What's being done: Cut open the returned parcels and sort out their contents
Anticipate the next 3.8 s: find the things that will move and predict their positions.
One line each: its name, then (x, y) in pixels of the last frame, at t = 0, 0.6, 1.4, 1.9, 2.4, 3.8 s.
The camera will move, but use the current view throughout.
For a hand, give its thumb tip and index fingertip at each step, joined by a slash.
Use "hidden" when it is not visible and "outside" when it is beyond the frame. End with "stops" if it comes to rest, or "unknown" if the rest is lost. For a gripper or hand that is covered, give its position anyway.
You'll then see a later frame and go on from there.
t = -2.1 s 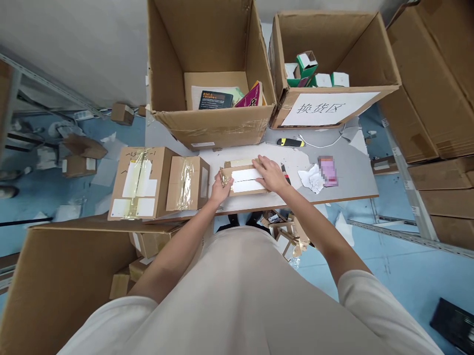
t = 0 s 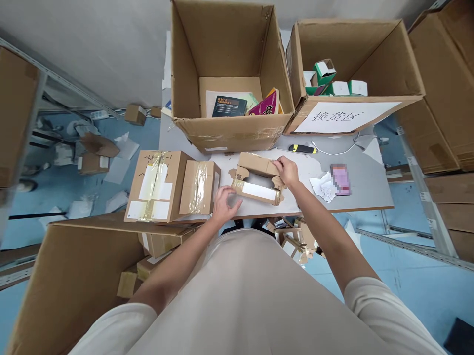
small cardboard parcel with slit white label: (258, 178) (254, 184) (345, 249) (344, 266) (356, 250) hidden
left hand: (241, 200)/(238, 194) (243, 203)/(242, 211) (315, 240)/(326, 231) (320, 197)/(323, 182) (319, 198)/(319, 188) (290, 197)/(287, 186)
right hand: (275, 161)/(276, 164) (276, 163)/(278, 168) (400, 299)/(388, 287) (348, 271)/(346, 263) (320, 196)/(323, 196) (330, 189)/(335, 183)

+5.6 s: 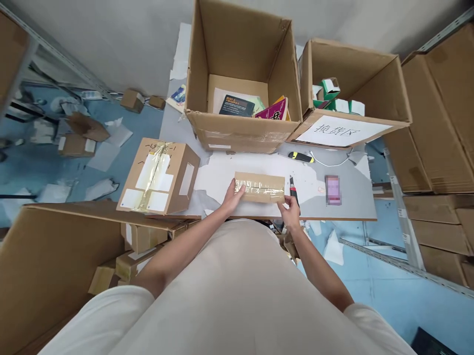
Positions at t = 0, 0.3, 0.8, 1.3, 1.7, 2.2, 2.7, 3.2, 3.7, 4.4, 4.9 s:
right hand: (278, 200)/(283, 196) (279, 202)/(283, 195) (274, 199)/(276, 189) (275, 188)/(272, 190) (279, 200)/(277, 190) (277, 197)/(275, 192) (278, 184)/(275, 189) (275, 200)/(275, 188) (276, 192)/(273, 189) (280, 193)/(276, 186) (275, 198)/(273, 189)

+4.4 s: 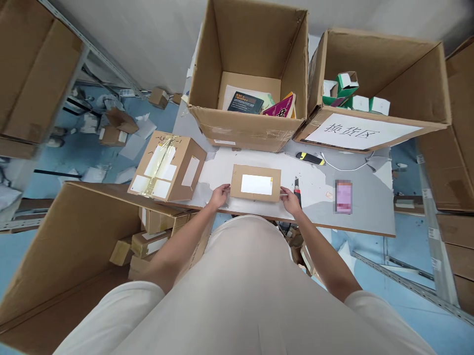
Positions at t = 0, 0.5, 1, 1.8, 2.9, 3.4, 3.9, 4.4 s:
red and black utility knife: (298, 192) (298, 192) (298, 192) hidden (250, 175) (297, 184) (293, 192) (293, 195)
left hand: (230, 191)/(232, 186) (235, 194)/(234, 190) (233, 175)/(231, 183) (244, 196)/(246, 186) (241, 192)/(248, 187) (240, 192)/(248, 188) (254, 195)/(251, 168) (254, 194)/(250, 166)
right hand: (281, 194)/(279, 187) (275, 199)/(275, 189) (278, 180)/(274, 187) unknown

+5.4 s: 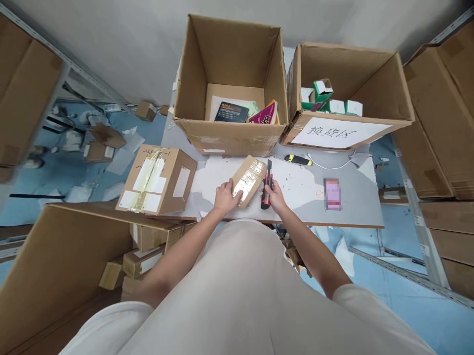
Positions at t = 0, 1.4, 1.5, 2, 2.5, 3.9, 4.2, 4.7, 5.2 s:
red and black utility knife: (267, 185) (281, 181) (281, 178) (284, 196) (285, 196) (293, 208) (295, 198) (289, 196) (287, 196)
left hand: (242, 192)/(232, 179) (222, 189)/(222, 188) (222, 192)/(222, 191) (247, 203)/(244, 171) (249, 202)/(244, 171) stops
right hand: (265, 184)/(266, 181) (279, 178)/(280, 178) (278, 176)/(279, 175) (281, 197)/(284, 183) (283, 198)/(284, 184) (290, 210)/(284, 196) (292, 201)/(289, 186) (285, 196)/(287, 182) (283, 197)/(285, 183)

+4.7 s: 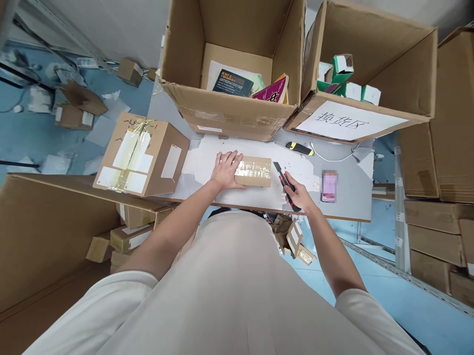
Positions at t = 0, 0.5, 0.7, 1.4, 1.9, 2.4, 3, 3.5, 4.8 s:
small taped cardboard parcel with white labels: (248, 171) (248, 171) (247, 170) (247, 173) (245, 172) (244, 173) (245, 172) (247, 166) (247, 157)
red and black utility knife: (287, 186) (284, 186) (284, 187) (297, 192) (275, 185) (274, 181) (274, 191) (280, 167) (244, 159)
left hand: (245, 188)/(242, 155) (245, 187)/(242, 155) (245, 187)/(242, 155) (243, 191)/(240, 156) (222, 183)/(221, 178) (222, 171)/(223, 170) (222, 186)/(222, 181) (227, 174)/(222, 165) (235, 177)/(240, 170)
right hand: (283, 186)/(286, 171) (280, 187)/(283, 172) (280, 188)/(281, 173) (289, 195)/(294, 180) (268, 188)/(272, 183) (268, 181)/(272, 179) (264, 192)/(271, 191) (272, 165)/(277, 168) (244, 160)/(242, 158)

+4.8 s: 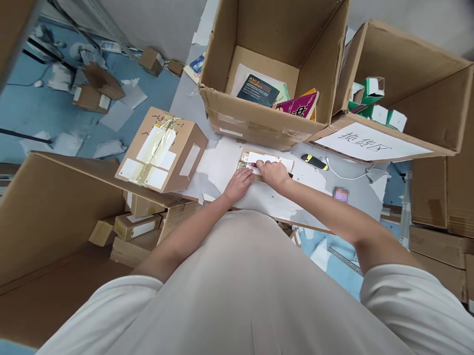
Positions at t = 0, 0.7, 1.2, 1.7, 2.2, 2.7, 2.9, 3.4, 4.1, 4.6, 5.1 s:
small taped cardboard parcel with white labels: (265, 166) (264, 169) (268, 170) (270, 171) (270, 172) (270, 171) (269, 172) (270, 172) (269, 173) (268, 177) (262, 182)
red and black utility knife: (263, 168) (289, 174) (318, 189) (297, 198) (299, 200) (298, 215) (299, 216) (301, 205) (297, 220) (289, 197) (287, 188)
left hand: (250, 183)/(256, 177) (247, 179)/(255, 177) (249, 180)/(256, 178) (259, 188)/(266, 155) (262, 186)/(266, 155) (262, 186)/(267, 155) (261, 187)/(267, 156) (261, 187)/(267, 156) (262, 187)/(268, 156) (259, 187)/(252, 167) (247, 190)/(247, 176)
right hand: (263, 169)/(260, 166) (289, 176)/(284, 173) (319, 195)/(315, 189) (296, 198)/(300, 185) (297, 205)/(297, 189) (295, 215)/(295, 199) (298, 215)/(298, 199) (298, 204)/(299, 189) (294, 218)/(294, 202) (291, 194)/(289, 190) (286, 186)/(285, 183)

